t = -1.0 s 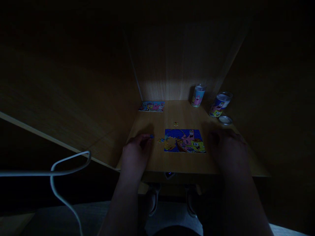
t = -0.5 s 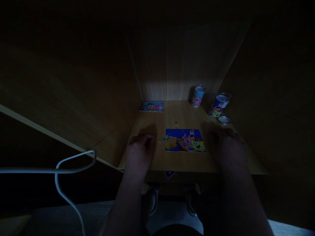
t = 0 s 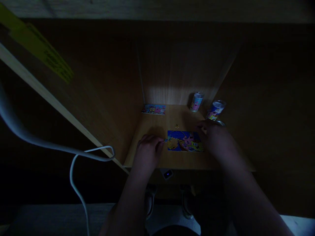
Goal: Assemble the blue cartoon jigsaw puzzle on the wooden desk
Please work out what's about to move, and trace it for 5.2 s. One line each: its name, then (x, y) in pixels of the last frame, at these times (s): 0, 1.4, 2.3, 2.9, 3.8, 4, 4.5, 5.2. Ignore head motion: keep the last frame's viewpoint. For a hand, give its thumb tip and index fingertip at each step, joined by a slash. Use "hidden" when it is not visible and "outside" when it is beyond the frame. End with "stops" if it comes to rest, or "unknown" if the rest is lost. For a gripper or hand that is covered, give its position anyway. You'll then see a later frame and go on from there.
yellow jigsaw piece: (177, 127) (177, 137) (177, 145) (176, 144) (176, 143) (176, 142) (174, 142) (173, 139)
left hand: (162, 143)/(164, 144) (174, 153)/(174, 153) stops
right hand: (197, 127)/(195, 128) (178, 137)/(176, 136) (177, 145)/(177, 145) (177, 144)/(176, 144) (177, 146)/(175, 145) (177, 143)/(174, 142) (176, 143)/(172, 142) (177, 142)/(169, 137)

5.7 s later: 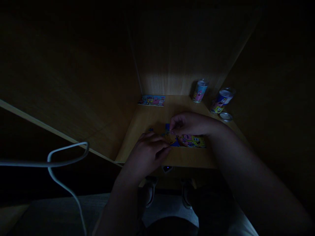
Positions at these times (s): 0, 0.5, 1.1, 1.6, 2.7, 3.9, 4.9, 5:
blue and yellow jigsaw piece: hidden hidden hidden hidden hidden (161, 134) (159, 127) (162, 127)
left hand: (170, 149)/(170, 151) (170, 150)/(170, 151) (170, 149)/(170, 150) (170, 149)/(171, 150) (170, 149)/(170, 151) (157, 137)/(158, 136) (157, 130)/(154, 129) (161, 131)/(156, 126)
right hand: (173, 135)/(171, 134) (173, 139)/(171, 136) (173, 139)/(169, 136) (171, 138)/(169, 138) (171, 140)/(170, 140) (173, 119)/(171, 120) (165, 129)/(163, 127) (165, 131)/(163, 129)

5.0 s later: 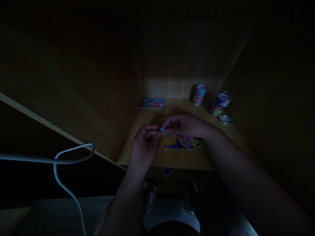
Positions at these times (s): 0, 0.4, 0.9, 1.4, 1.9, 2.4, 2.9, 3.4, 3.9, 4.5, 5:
blue and yellow jigsaw piece: (162, 130) (165, 130) (170, 135) (172, 138) (170, 134) (173, 132) (171, 135) (171, 138) hidden hidden hidden
left hand: (161, 133)/(156, 129) (162, 135)/(162, 133) (170, 149)/(173, 149) (170, 149)/(173, 150) (170, 149)/(173, 150) (170, 150)/(173, 151) (169, 149)/(172, 150) (170, 149)/(173, 149) (170, 149)/(173, 150) (149, 137)/(151, 133) (150, 138)/(151, 134)
right hand: (165, 133)/(163, 131) (166, 131)/(163, 131) (171, 135)/(169, 136) (171, 138)/(170, 138) (172, 134)/(169, 135) (173, 132)/(170, 132) (173, 133)/(169, 133) (171, 136)/(170, 136) (171, 130)/(170, 131) (176, 117)/(176, 119) (175, 118)/(176, 121)

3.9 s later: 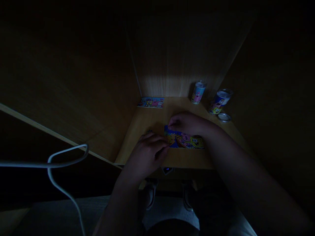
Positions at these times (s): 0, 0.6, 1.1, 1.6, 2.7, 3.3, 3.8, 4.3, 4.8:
blue and green jigsaw piece: hidden (150, 131) (152, 136) (155, 135) (162, 134) (171, 133) (173, 136) (173, 137) hidden
left hand: (169, 148)/(172, 149) (148, 136)/(150, 132) (149, 137)/(150, 133) (152, 137)/(152, 138) (159, 136)/(161, 133) (169, 146)/(172, 148) stops
right hand: (170, 129)/(169, 130) (174, 115)/(175, 118) (174, 117)/(174, 119) (170, 119)/(170, 121) (164, 136)/(163, 133) (173, 132)/(173, 132) (175, 136)/(173, 135) (174, 136)/(173, 136) (174, 134)/(175, 134)

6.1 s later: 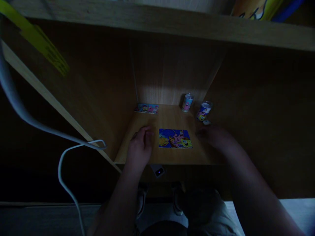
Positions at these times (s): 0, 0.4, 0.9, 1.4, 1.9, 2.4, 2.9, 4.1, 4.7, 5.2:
yellow and dark patterned jigsaw piece: hidden hidden (168, 132) (169, 133) (170, 131) (168, 139) (167, 142) hidden hidden hidden
left hand: (147, 135)/(152, 128) (152, 136)/(156, 136) (154, 140)/(160, 141) (155, 142)/(161, 142) (158, 146)/(165, 144) (162, 149)/(168, 149) (161, 148)/(168, 149) (161, 148)/(168, 147) (165, 151)/(174, 145) (166, 151)/(174, 146)
right hand: (199, 134)/(198, 135) (197, 135)/(197, 136) (168, 134)/(169, 132) (170, 133)/(171, 130) (170, 135)/(168, 130) (169, 140)/(168, 137) (169, 143)/(168, 139) (167, 124)/(170, 134) (169, 121)/(173, 131) (176, 113)/(178, 126)

